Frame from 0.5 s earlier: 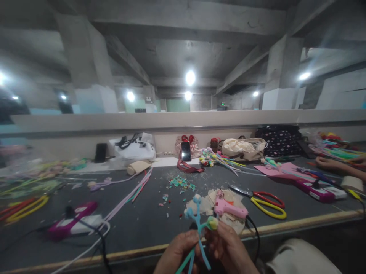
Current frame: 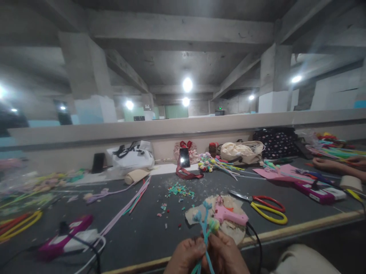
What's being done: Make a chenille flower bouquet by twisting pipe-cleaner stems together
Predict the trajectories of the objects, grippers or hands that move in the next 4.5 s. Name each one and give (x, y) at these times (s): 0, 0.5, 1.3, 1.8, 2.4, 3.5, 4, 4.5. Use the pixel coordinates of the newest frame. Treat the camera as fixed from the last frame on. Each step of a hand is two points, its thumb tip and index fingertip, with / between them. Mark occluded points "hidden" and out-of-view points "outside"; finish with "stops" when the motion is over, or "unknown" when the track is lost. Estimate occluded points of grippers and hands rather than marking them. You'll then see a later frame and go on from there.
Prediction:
blue and green pipe-cleaner flower bouquet: (205, 234) (204, 237) (205, 239) (209, 236) (190, 259) outside outside (197, 249)
left hand: (207, 246)/(204, 260) (203, 239)/(204, 250) (205, 243)/(204, 243) (204, 237)/(204, 240) (171, 211)/(189, 225) outside (197, 270)/(200, 268) (198, 254)/(195, 259)
right hand: (208, 236)/(205, 241) (208, 235)/(206, 249) (204, 245)/(205, 255) (210, 234)/(212, 243) (214, 247)/(212, 254) outside (210, 244)/(202, 234) (208, 265)/(203, 259)

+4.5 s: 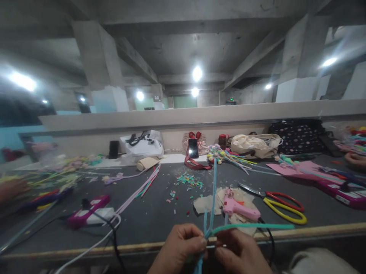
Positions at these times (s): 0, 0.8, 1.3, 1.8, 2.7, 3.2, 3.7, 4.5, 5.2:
blue and green pipe-cleaner flower bouquet: (206, 237) (208, 246) (213, 246) (217, 249) (216, 250) (212, 250) (207, 246) (213, 253) (210, 253)
left hand: (207, 242)/(203, 247) (208, 242)/(207, 253) (216, 248)/(210, 256) (217, 246)/(217, 263) (217, 249)/(218, 259) (213, 249)/(210, 258) (207, 250)/(206, 253) (214, 253)/(212, 259) (215, 253)/(214, 255)
right hand: (217, 255)/(212, 248) (218, 243)/(219, 254) (215, 243)/(217, 249) (219, 241)/(218, 246) (219, 238)/(221, 245) (217, 243)/(218, 246) (217, 262)/(215, 260) (224, 257)/(227, 270) (213, 253)/(214, 265)

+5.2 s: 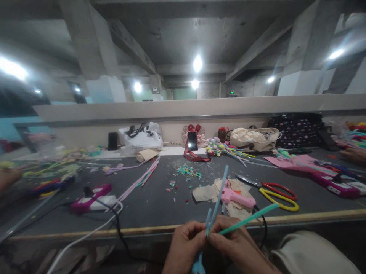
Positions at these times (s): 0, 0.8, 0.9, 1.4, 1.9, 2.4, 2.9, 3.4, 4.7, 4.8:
blue and green pipe-cleaner flower bouquet: (207, 236) (217, 271) outside (207, 238) (198, 235) (201, 231) (213, 237) (216, 238) (212, 233) (213, 234)
right hand: (209, 236)/(210, 246) (218, 249)/(217, 248) (224, 254)/(223, 255) (220, 241)/(224, 251) (204, 247)/(205, 260) (214, 238)/(209, 238) (211, 228)/(215, 235) (213, 224)/(216, 233) (215, 234)/(213, 239) (214, 236)/(214, 238)

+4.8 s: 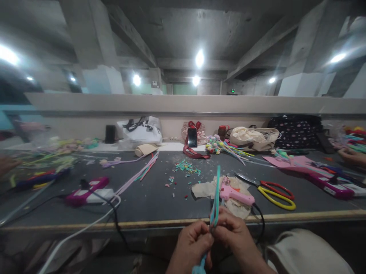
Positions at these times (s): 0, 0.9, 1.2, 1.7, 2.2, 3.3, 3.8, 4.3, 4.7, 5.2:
blue and green pipe-cleaner flower bouquet: (212, 230) (208, 230) (208, 227) (212, 234) (207, 230) (207, 227) (206, 235) (207, 234) (202, 232) (204, 228)
left hand: (214, 236)/(210, 243) (208, 225)/(209, 235) (207, 224)/(207, 234) (215, 235)/(211, 243) (209, 227)/(206, 240) (208, 230)/(206, 232) (206, 236)/(202, 239) (204, 234)/(202, 238) (202, 229)/(201, 238) (204, 228)/(204, 235)
right hand: (213, 232)/(213, 234) (213, 226)/(211, 226) (212, 222)/(209, 220) (210, 225)/(211, 227) (208, 227)/(208, 230) (209, 222)/(212, 231) (207, 226)/(212, 235) (207, 226)/(213, 237) (207, 226)/(211, 237) (204, 226)/(205, 234)

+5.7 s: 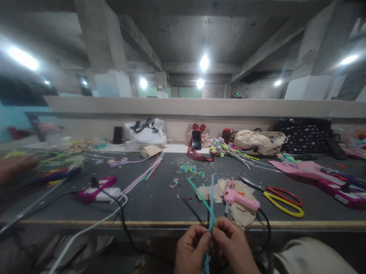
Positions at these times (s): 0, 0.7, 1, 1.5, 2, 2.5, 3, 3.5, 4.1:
blue and green pipe-cleaner flower bouquet: (210, 231) (211, 233) (212, 234) (213, 235) (212, 234) (211, 237) (212, 237) (210, 241) (211, 242)
left hand: (210, 234)/(208, 239) (211, 236)/(211, 239) (214, 239)/(209, 236) (216, 240)/(213, 240) (216, 239)/(213, 242) (216, 242)/(211, 239) (213, 234)/(211, 239) (210, 240)/(207, 244) (212, 238)/(209, 243)
right hand: (210, 228)/(214, 236) (211, 233)/(213, 235) (214, 233)/(214, 235) (215, 234)/(216, 235) (215, 233)/(215, 239) (213, 230)/(216, 236) (212, 230)/(215, 236) (215, 239)/(213, 246) (214, 231)/(217, 239)

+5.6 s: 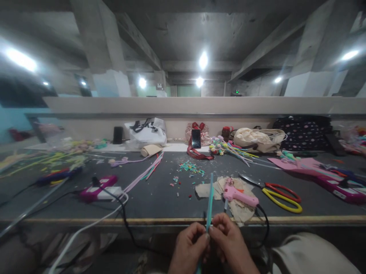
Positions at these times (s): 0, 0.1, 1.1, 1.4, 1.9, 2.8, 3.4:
blue and green pipe-cleaner flower bouquet: (208, 231) (204, 234) (206, 240) (207, 242) (201, 245) (204, 252) (207, 255)
left hand: (210, 235)/(207, 243) (208, 232)/(205, 240) (207, 245)/(205, 249) (209, 250)/(206, 251) (204, 249)/(201, 250) (205, 256)/(204, 256) (208, 253)/(211, 263)
right hand: (208, 229)/(211, 229) (208, 236)/(209, 227) (211, 240)/(212, 252) (210, 238)/(214, 251) (211, 251)/(204, 254) (214, 255)/(209, 259) (216, 246)/(218, 257)

